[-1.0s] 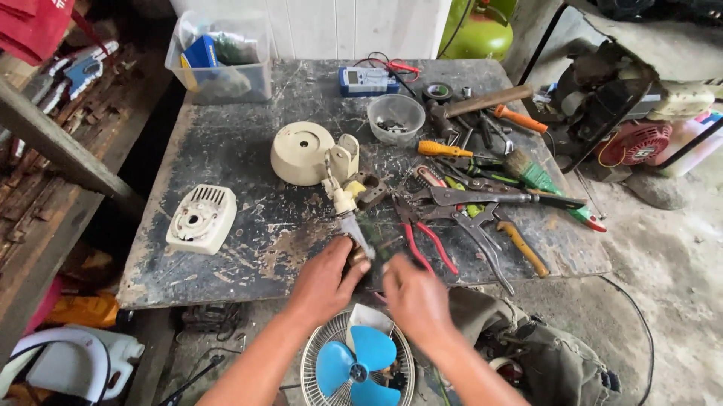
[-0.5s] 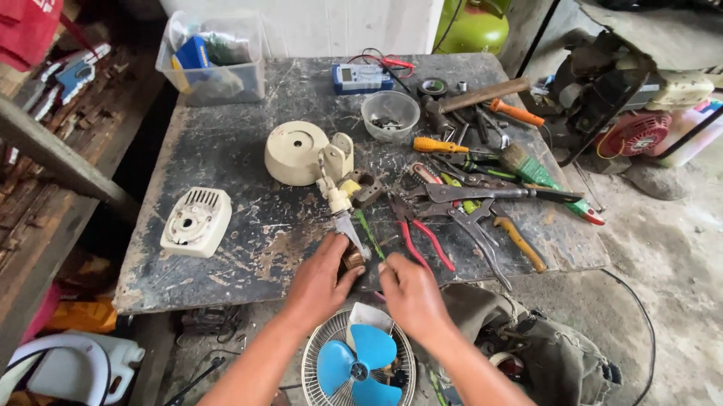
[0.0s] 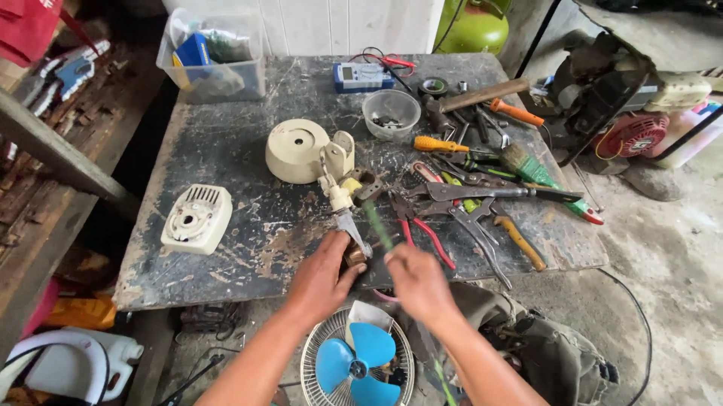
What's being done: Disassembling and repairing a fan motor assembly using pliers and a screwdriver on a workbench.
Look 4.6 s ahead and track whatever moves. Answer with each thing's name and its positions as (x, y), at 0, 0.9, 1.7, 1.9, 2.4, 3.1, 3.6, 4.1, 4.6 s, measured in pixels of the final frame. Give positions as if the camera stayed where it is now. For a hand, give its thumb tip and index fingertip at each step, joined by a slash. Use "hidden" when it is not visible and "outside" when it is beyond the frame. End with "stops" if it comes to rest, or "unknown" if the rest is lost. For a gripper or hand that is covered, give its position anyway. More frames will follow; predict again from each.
left hand: (363, 268)/(352, 259) (365, 258)/(350, 261) (367, 267)/(352, 246) (368, 261)/(356, 255) (368, 260)/(352, 256) (367, 265)/(351, 256) (355, 252)/(354, 257) (357, 252)/(353, 255) (366, 262)/(356, 258)
right hand: (390, 270)/(383, 279) (393, 267)/(383, 277) (390, 276)/(381, 283) (395, 274)/(387, 281) (384, 269)/(403, 286) (385, 270)/(401, 288) (398, 268)/(386, 274) (402, 261)/(394, 274) (383, 272)/(403, 288)

